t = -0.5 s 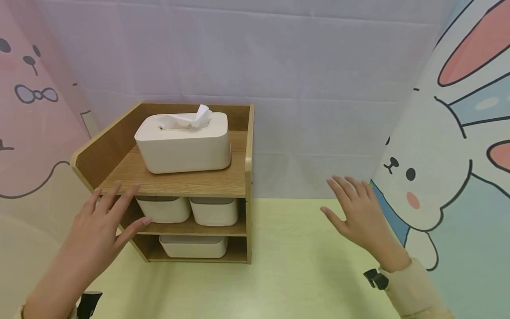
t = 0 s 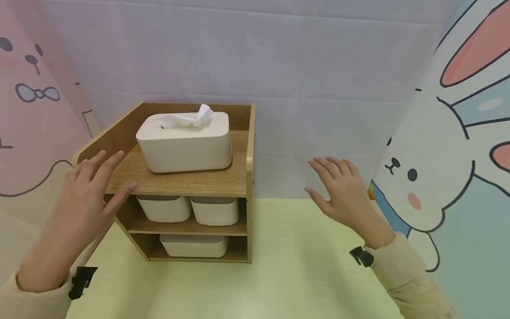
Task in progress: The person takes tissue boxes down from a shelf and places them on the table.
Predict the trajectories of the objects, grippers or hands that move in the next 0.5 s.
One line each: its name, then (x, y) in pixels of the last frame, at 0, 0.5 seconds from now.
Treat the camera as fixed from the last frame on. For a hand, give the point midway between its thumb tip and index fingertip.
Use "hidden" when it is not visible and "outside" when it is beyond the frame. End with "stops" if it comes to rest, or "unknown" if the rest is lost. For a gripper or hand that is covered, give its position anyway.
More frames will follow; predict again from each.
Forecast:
left hand: (127, 169) (115, 144)
right hand: (308, 174) (286, 154)

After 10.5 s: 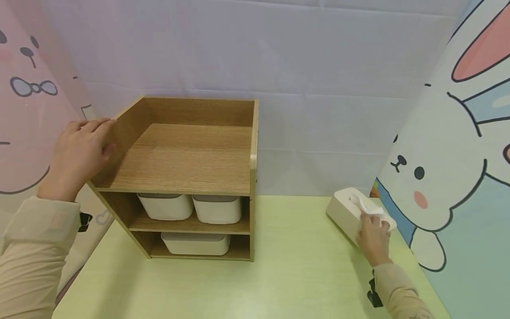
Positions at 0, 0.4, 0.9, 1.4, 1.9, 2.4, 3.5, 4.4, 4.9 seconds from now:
white tissue box: (359, 217) (363, 219) (364, 218) (366, 217) stops
right hand: (361, 224) (362, 227) (357, 226) (355, 221) (355, 223) (336, 214) (282, 225) (249, 254) (230, 250)

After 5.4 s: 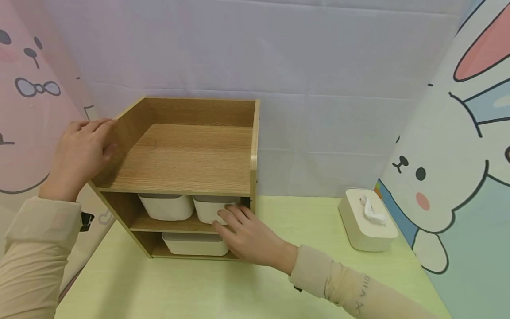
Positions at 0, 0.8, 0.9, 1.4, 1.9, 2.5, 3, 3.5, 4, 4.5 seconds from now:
white tissue box: (217, 208) (217, 208) (217, 208) (216, 209) (216, 209) (216, 209) (216, 211) (216, 213) (217, 215) (218, 219)
right hand: (220, 229) (211, 212) (211, 211) (210, 203) (210, 202) (210, 203) (211, 206) (212, 210) (212, 214) (216, 228)

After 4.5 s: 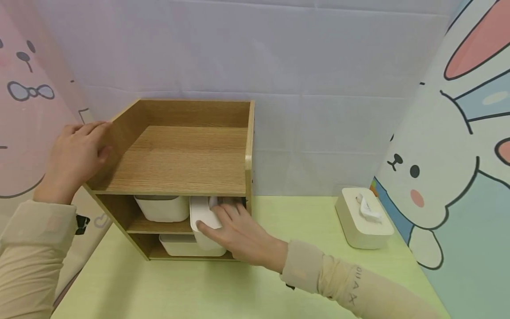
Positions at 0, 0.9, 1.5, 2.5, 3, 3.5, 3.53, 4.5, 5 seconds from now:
white tissue box: (214, 220) (217, 225) (215, 230) (223, 251) (237, 262) (251, 273) (252, 275) (285, 280) (296, 263)
right hand: (212, 228) (218, 245) (222, 255) (241, 287) (259, 298) (279, 318) outside outside (312, 291)

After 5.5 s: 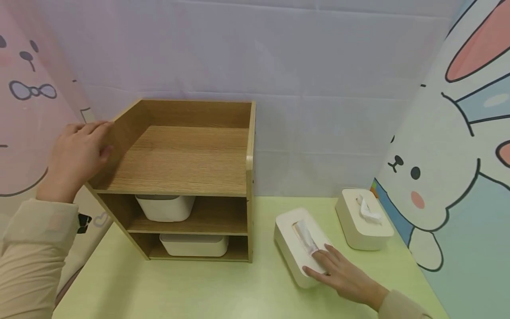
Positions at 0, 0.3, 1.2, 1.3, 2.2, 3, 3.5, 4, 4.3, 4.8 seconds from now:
white tissue box: (304, 246) (309, 239) (322, 225) (322, 223) (324, 215) stops
right hand: (316, 270) (319, 260) (324, 242) (324, 239) (322, 230) (306, 229) (290, 237) (272, 255) (260, 266) (233, 271)

